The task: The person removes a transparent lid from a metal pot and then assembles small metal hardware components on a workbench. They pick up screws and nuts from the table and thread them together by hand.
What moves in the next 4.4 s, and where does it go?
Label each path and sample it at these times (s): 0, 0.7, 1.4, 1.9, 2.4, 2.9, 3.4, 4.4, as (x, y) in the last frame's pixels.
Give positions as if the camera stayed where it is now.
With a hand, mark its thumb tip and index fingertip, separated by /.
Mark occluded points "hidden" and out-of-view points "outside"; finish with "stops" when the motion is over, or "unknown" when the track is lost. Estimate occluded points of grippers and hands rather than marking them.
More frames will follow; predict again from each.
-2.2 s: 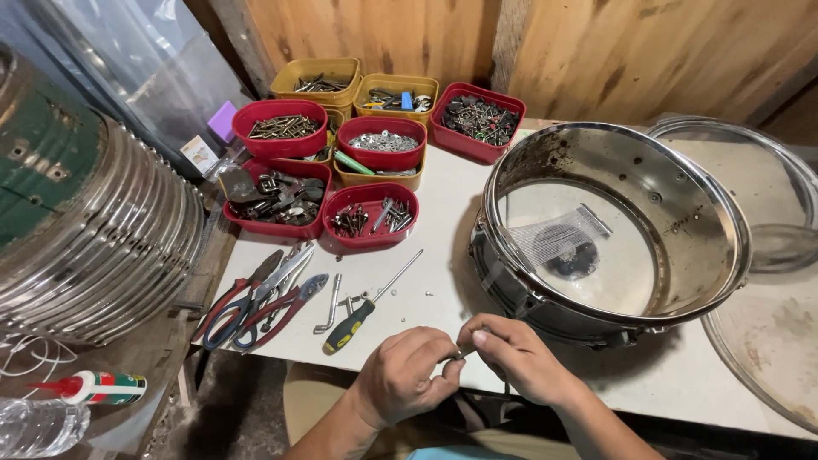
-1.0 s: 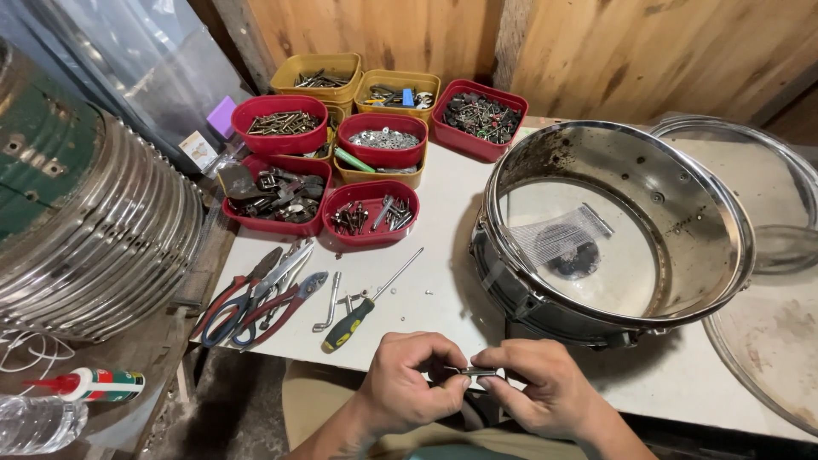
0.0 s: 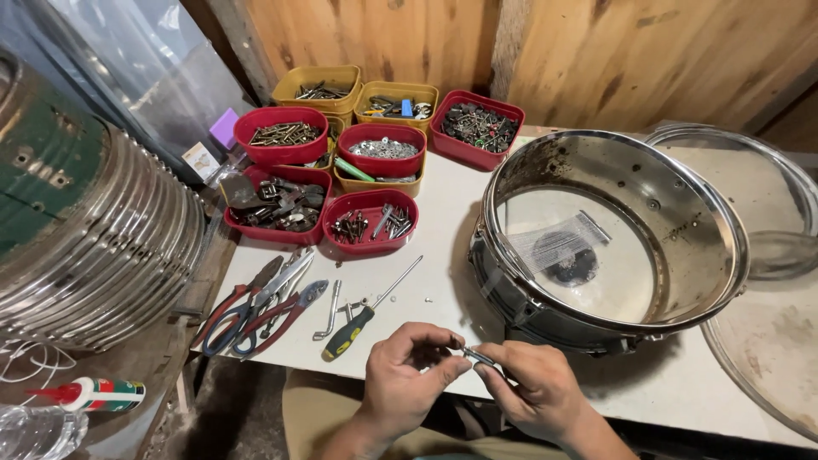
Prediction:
small chrome lever bracket assembly: (476, 356) (466, 336) (450, 339) (475, 356) (466, 366) stops
left hand: (467, 361)/(453, 341) (458, 339)/(454, 335) (446, 346)/(444, 338) (466, 366)/(468, 352) (464, 376)/(467, 358) (466, 377)/(468, 360) (467, 369)/(468, 356) (466, 378)/(464, 366)
right hand: (481, 368)/(474, 354) (467, 353)/(469, 341) (451, 377)/(449, 344) (479, 364)/(469, 343) (477, 368)/(466, 356) (483, 367)/(471, 353) (485, 361)/(473, 350) (478, 364)/(472, 355)

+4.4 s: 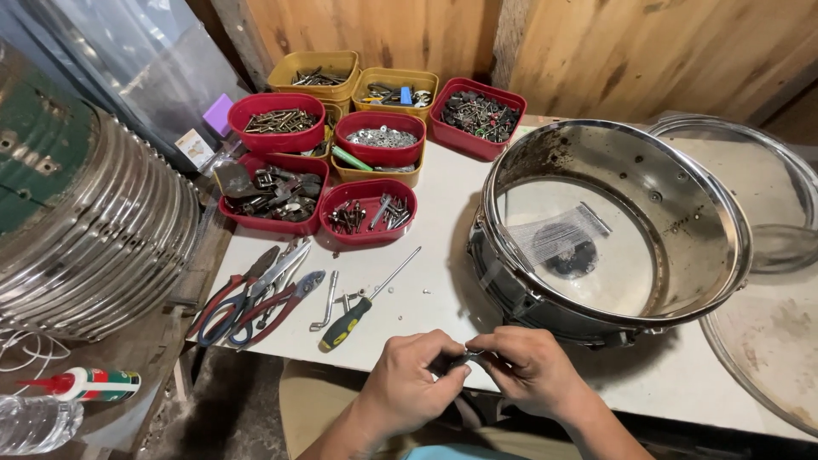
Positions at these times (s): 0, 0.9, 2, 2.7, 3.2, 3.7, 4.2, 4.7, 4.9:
small chrome lever bracket assembly: (464, 355) (445, 332) (436, 322) (444, 329) stops
left hand: (463, 371)/(461, 358) (448, 348)/(440, 334) (441, 337)/(431, 326) (450, 346)/(439, 333) stops
right hand: (475, 356)/(469, 348) (486, 331)/(482, 321) (450, 325)/(458, 311) (452, 331)/(465, 315) (452, 335)/(463, 317) (450, 334)/(464, 312) (450, 331)/(462, 314) stops

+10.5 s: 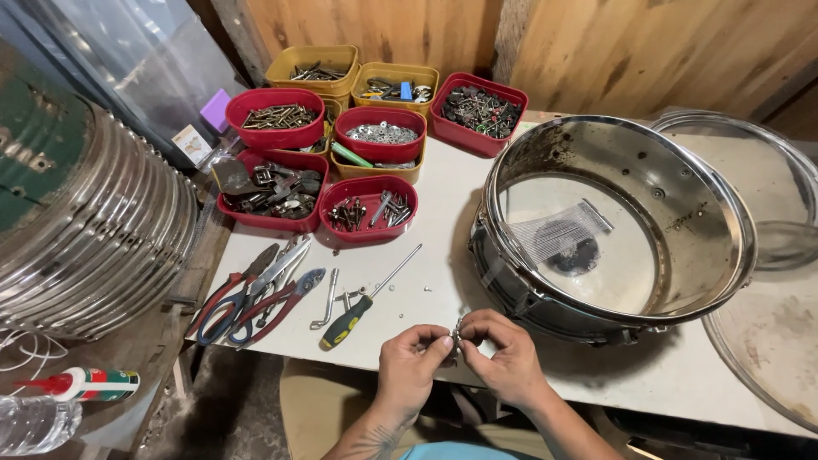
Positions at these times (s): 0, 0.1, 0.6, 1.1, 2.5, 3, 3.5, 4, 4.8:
small chrome lever bracket assembly: (456, 337) (456, 337) (452, 348) (453, 348) (424, 360) (396, 343) (397, 336) (463, 329) (423, 339)
left hand: (450, 340)/(450, 337) (449, 340)/(451, 338) (444, 342)/(448, 344) (445, 342)/(448, 350) (425, 356)/(420, 356) (393, 335)/(394, 333) (390, 327)/(394, 327) (434, 328)/(432, 323) (411, 362)/(407, 362)
right hand: (462, 341)/(462, 341) (461, 342)/(461, 341) (457, 345)/(457, 342) (458, 346)/(456, 342) (437, 369)/(426, 358) (409, 319)/(401, 311) (412, 320)/(416, 316) (457, 327)/(461, 340) (423, 364)/(419, 361)

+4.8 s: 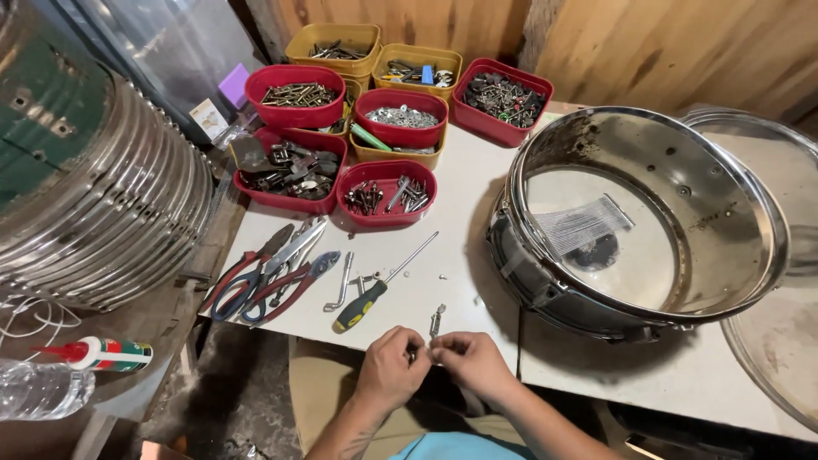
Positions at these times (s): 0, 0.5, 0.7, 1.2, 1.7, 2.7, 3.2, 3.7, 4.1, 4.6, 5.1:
small chrome lever bracket assembly: (435, 327) (434, 322) (441, 323) (468, 312) (466, 312) (463, 314) (465, 320) (465, 315) (467, 320) (475, 318) (473, 323)
left hand: (423, 349)/(419, 349) (420, 338)/(424, 329) (416, 333)/(421, 328) (438, 283)/(433, 277) (445, 288)/(447, 279) (455, 327)/(448, 326) (458, 323)/(454, 323) (463, 321)/(460, 315) (460, 327)/(465, 314) (475, 324)/(469, 315) (471, 325)/(470, 330)
right hand: (434, 352)/(429, 349) (445, 333)/(448, 333) (455, 329)/(454, 328) (482, 312)/(492, 314) (480, 313)/(491, 315) (476, 320)/(478, 318) (471, 324)/(478, 321) (472, 324)/(481, 324) (472, 324)/(471, 318) (483, 326)/(476, 316) (478, 321)/(476, 319)

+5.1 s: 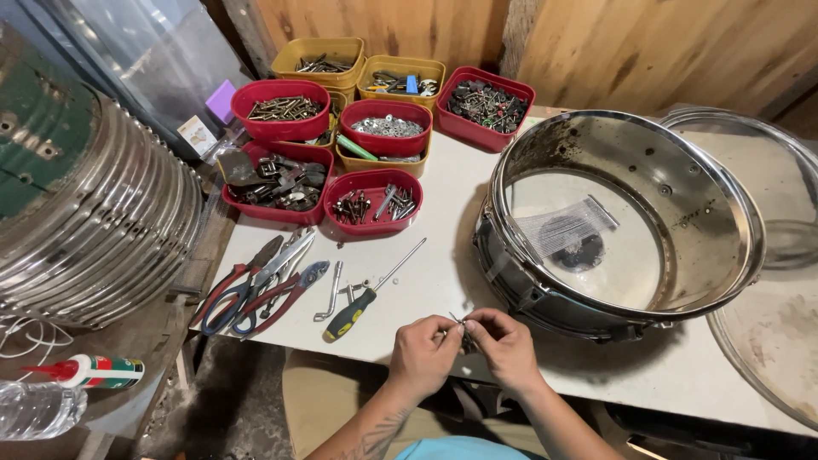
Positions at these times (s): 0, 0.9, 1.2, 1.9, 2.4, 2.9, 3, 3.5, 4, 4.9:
small chrome lever bracket assembly: (461, 327) (464, 330) (468, 321) (463, 313) (463, 312) (446, 312) (446, 311) (451, 316) (449, 327) (434, 317)
left hand: (459, 329)/(458, 334) (451, 322)/(451, 336) (450, 329)/(452, 340) (443, 331)/(450, 330) (446, 315)/(445, 304) (443, 311)/(441, 312) (441, 309)/(441, 310) (447, 314)/(445, 308) (445, 327)/(445, 307) (428, 313)/(425, 306)
right hand: (467, 324)/(465, 323) (462, 333)/(460, 324) (471, 325)/(468, 316) (466, 319)/(463, 313) (467, 312)/(461, 314) (455, 313)/(446, 309) (453, 313)/(443, 307) (454, 314)/(454, 313) (451, 324)/(446, 329) (464, 335)/(459, 316)

